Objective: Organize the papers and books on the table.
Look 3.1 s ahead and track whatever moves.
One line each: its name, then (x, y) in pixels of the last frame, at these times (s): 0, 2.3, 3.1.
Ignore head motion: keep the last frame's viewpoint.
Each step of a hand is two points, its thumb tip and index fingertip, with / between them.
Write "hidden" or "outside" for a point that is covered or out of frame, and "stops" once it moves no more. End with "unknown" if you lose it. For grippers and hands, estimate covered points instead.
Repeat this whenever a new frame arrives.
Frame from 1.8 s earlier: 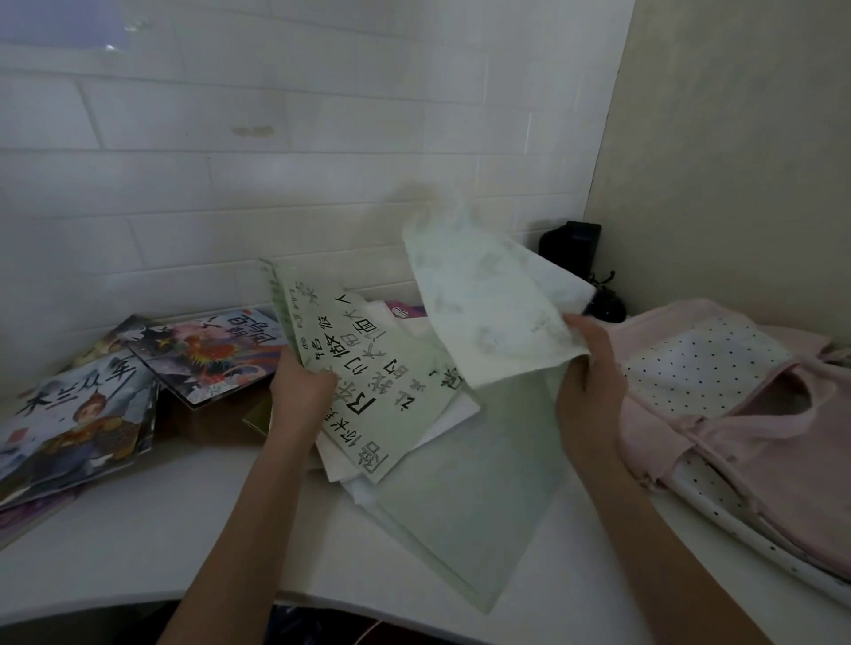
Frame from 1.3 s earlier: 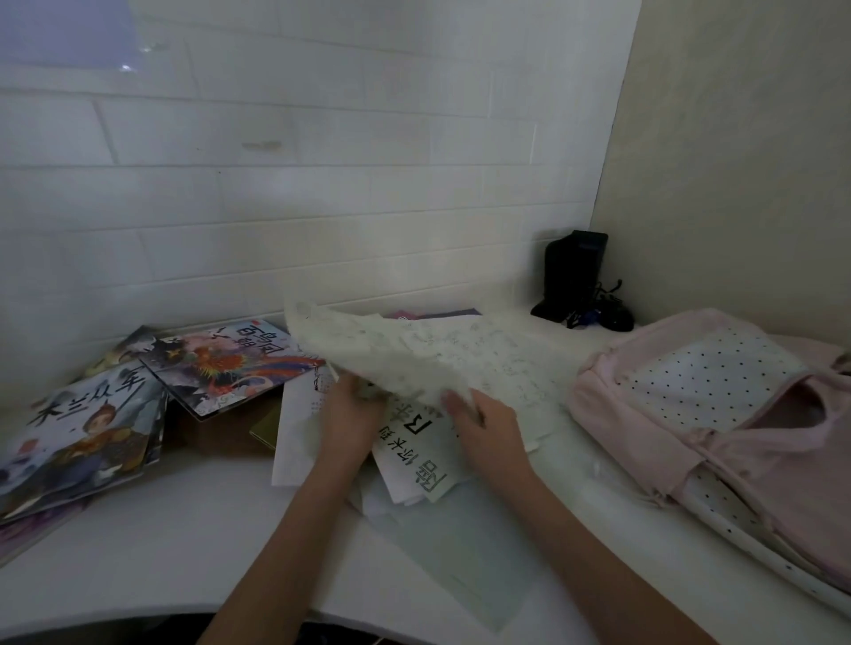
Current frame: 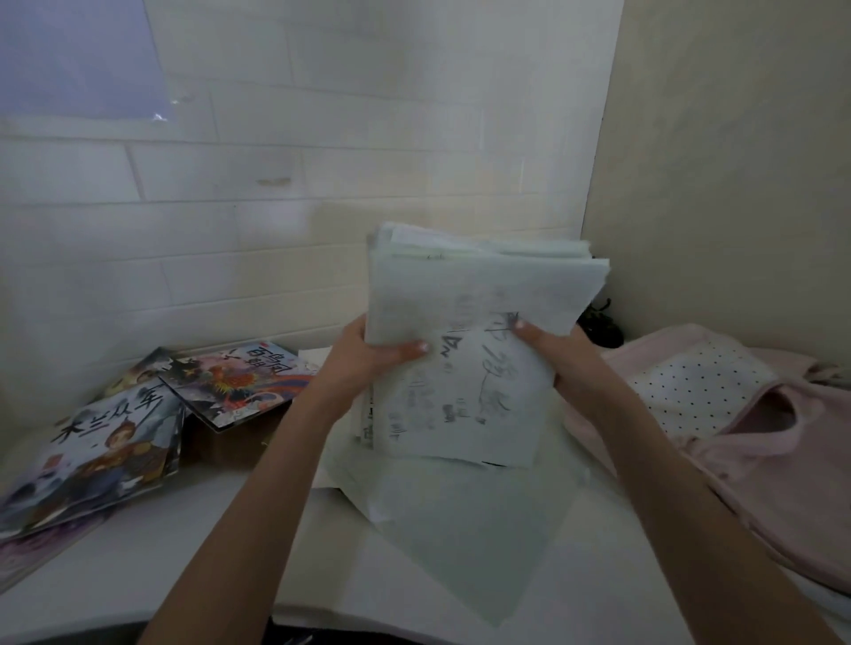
large folded blank green sheet: (472, 519) (383, 428) hidden
right hand: (509, 327)/(509, 306) (444, 398)/(440, 427) unknown

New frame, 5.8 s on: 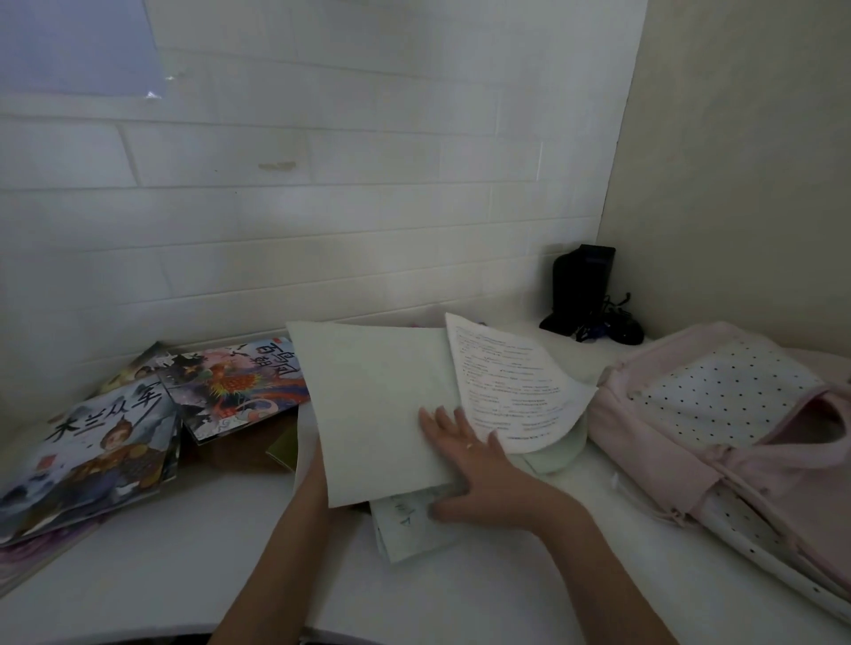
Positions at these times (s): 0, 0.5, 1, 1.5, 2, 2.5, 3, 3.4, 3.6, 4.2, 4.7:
stack of loose papers: hidden (421, 480) (427, 482) (416, 470) (427, 521) (416, 370) (423, 360) (444, 385) (429, 303) (460, 391) (391, 415)
pale green sheet with scribbles: hidden (421, 480) (427, 482) (416, 470) (421, 530) hidden hidden hidden hidden hidden hidden
large folded blank green sheet: (383, 410) (444, 306) (387, 355) (570, 318) (392, 401) (399, 309) (424, 382) (443, 430) (433, 344) (463, 399) (398, 416)
white printed worksheet: (512, 386) (512, 386) (512, 386) (512, 386) (512, 386) (512, 386) hidden hidden hidden hidden (524, 364)
right hand: (429, 500)/(421, 407) (477, 394)/(490, 380) (491, 404)/(465, 365) (622, 387)/(647, 343) (423, 449)/(418, 430) (462, 313)/(462, 304) (462, 333)/(471, 309) (470, 380)/(488, 344) (473, 359)/(478, 331) (498, 416)/(488, 408) (541, 407)/(535, 399)

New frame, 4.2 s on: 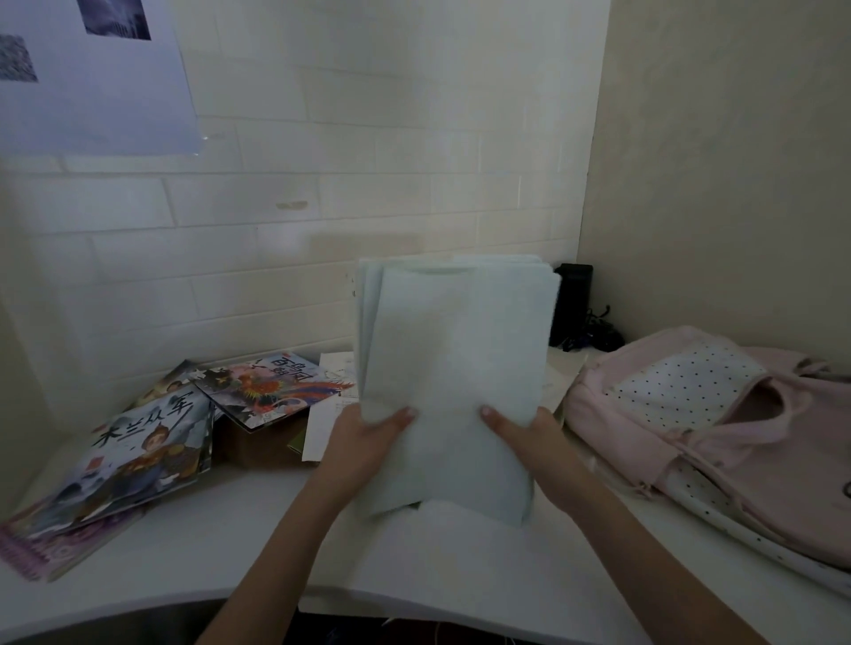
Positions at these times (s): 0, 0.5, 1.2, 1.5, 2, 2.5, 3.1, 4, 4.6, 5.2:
stack of loose papers: (452, 386) (394, 415) (401, 453) (417, 436) (402, 449) (316, 375) (316, 402) (373, 418) (401, 442) (440, 464)
large folded blank green sheet: (455, 392) (400, 415) (383, 486) (419, 499) hidden hidden hidden hidden hidden hidden
white printed worksheet: hidden (512, 369) (418, 401) (409, 419) (391, 455) hidden hidden hidden hidden hidden
green sheet with handwritten lines: (524, 418) (524, 418) (524, 418) (517, 369) (443, 354) (303, 350) (306, 372) (361, 378) (356, 373) (359, 367)
folded white sheet with dense print: hidden (476, 379) (476, 379) (476, 379) (476, 379) (468, 395) (475, 389) (499, 342) (438, 405) (436, 448)
left hand: (415, 406)/(411, 411) (376, 423)/(318, 385) (356, 394)/(378, 403) (370, 429)/(332, 371) (372, 404)/(390, 404) (296, 409)/(240, 386) (291, 420)/(246, 395) (327, 422)/(294, 361) (395, 432)/(370, 412) (410, 429)/(385, 409)
right hand: (483, 403)/(477, 401) (527, 404)/(522, 399) (435, 461)/(431, 460) (491, 413)/(510, 380) (448, 457)/(417, 434) (447, 449)/(458, 397) (442, 442)/(428, 404) (517, 369)/(511, 376) (479, 369)/(437, 391) (472, 416)/(476, 398)

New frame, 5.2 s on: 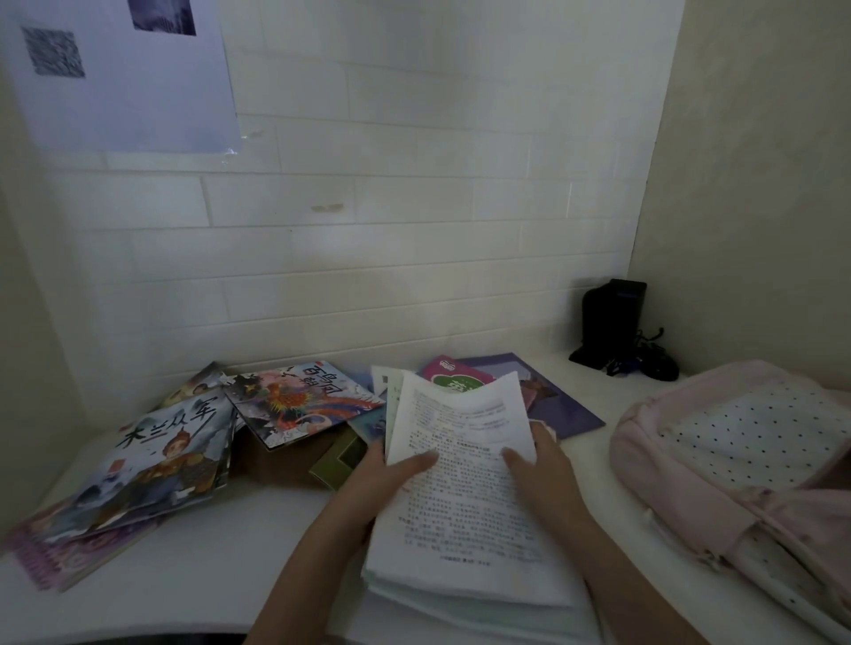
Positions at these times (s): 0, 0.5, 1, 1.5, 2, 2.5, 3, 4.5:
stack of loose papers: (468, 499) (548, 384) (644, 461) (627, 518) (655, 460) outside (591, 619) (533, 587)
green sheet with handwritten lines: (387, 392) (425, 296) hidden hidden hidden hidden hidden hidden
folded white sheet with dense print: (465, 485) (549, 386) (634, 443) (623, 513) (651, 452) (667, 631) (590, 605) (533, 583)
blue and pink English textbook: (449, 378) (449, 378) (449, 378) (449, 378) (449, 378) (449, 378) (449, 378) (453, 400)
camel book with olive back cover: (342, 459) (342, 459) (342, 459) (342, 459) (342, 459) (342, 459) (345, 448) (385, 433)
left hand: (438, 460)/(412, 432) (488, 408)/(472, 380) (576, 439)/(561, 399) (561, 455)/(550, 434) (577, 465)/(567, 443) (480, 557)/(490, 517) (440, 471)/(438, 446) (386, 434)/(386, 405)
right hand: (506, 448)/(512, 427) (581, 382)/(569, 365) (655, 419)/(652, 379) (665, 448)/(651, 435) (686, 429)/(669, 423) (636, 544)/(618, 515) (558, 522)/(541, 481) (472, 404)/(466, 431)

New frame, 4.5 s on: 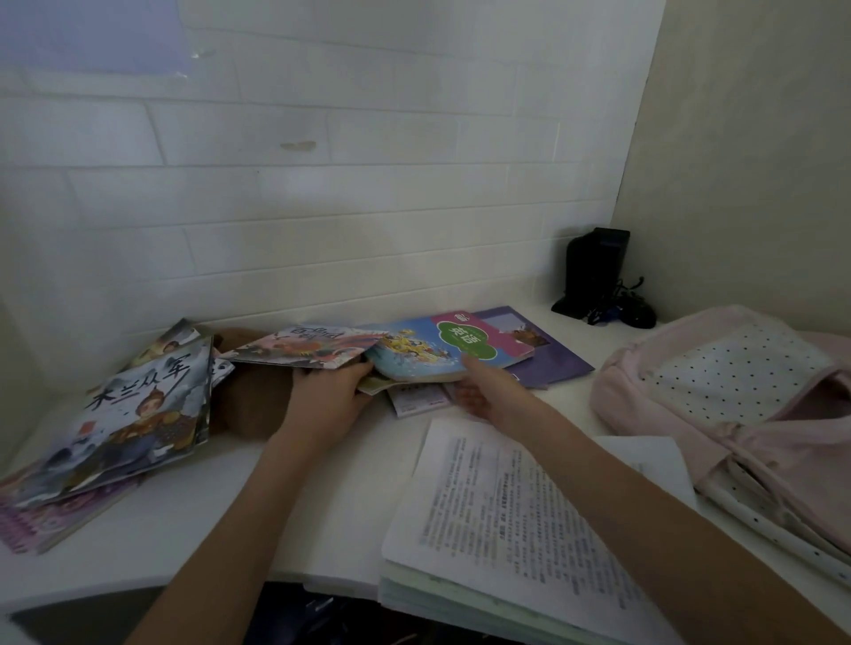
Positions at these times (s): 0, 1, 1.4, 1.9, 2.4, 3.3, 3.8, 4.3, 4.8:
blue and pink English textbook: (445, 346) (530, 322) (503, 379) (474, 436) (530, 420) (483, 435) (536, 389) (503, 387) (492, 349)
camel book with olive back cover: (372, 384) (398, 230) (438, 327) (495, 378) (461, 364) (502, 381) (481, 352) (447, 361) (431, 400)
bird book with purple back cover: (532, 346) (532, 346) (532, 346) (532, 346) (532, 346) (532, 346) (578, 326) (525, 318) (435, 333)
left hand: (372, 387)/(371, 359) (344, 230)/(351, 236) (411, 326)/(399, 327) (419, 385)/(433, 365) (423, 360)/(400, 340) (425, 349)/(417, 364) (441, 356)/(435, 349) (416, 364)/(402, 364) (392, 341)/(415, 363)
right hand: (459, 355)/(454, 381) (578, 333)/(580, 334) (525, 359)/(506, 360) (520, 362)/(505, 366) (517, 370)/(564, 361) unknown

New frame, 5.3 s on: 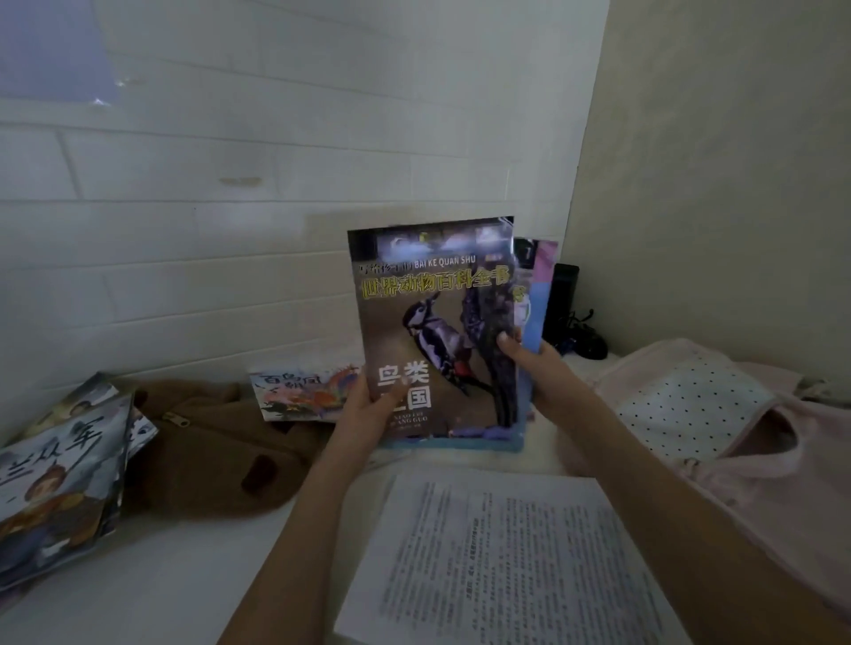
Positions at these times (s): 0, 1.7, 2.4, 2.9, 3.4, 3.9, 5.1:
stack of loose papers: (499, 559) (499, 559) outside (427, 636) stops
blue and pink English textbook: (532, 326) outside outside (345, 538) stops
bird book with purple back cover: (436, 330) (567, 575) (551, 595) (478, 537) stops
colorful phoenix picture book: (306, 394) (306, 394) (306, 394) (306, 394) (316, 394) (390, 382) hidden
picture book with white back cover: (396, 398) (396, 398) (396, 398) (396, 398) (409, 378) (451, 374) (397, 392)
left hand: (408, 380)/(403, 365) (425, 498)/(426, 493) outside/(558, 577) (452, 460)/(438, 464) (368, 398)/(378, 375) (412, 427)/(428, 390) (359, 391)/(361, 392)
right hand: (492, 338)/(483, 337) (527, 508)/(520, 503) (486, 523)/(471, 476) (458, 440)/(460, 430) (442, 387)/(443, 385) (482, 380)/(488, 367) (445, 425)/(411, 415)

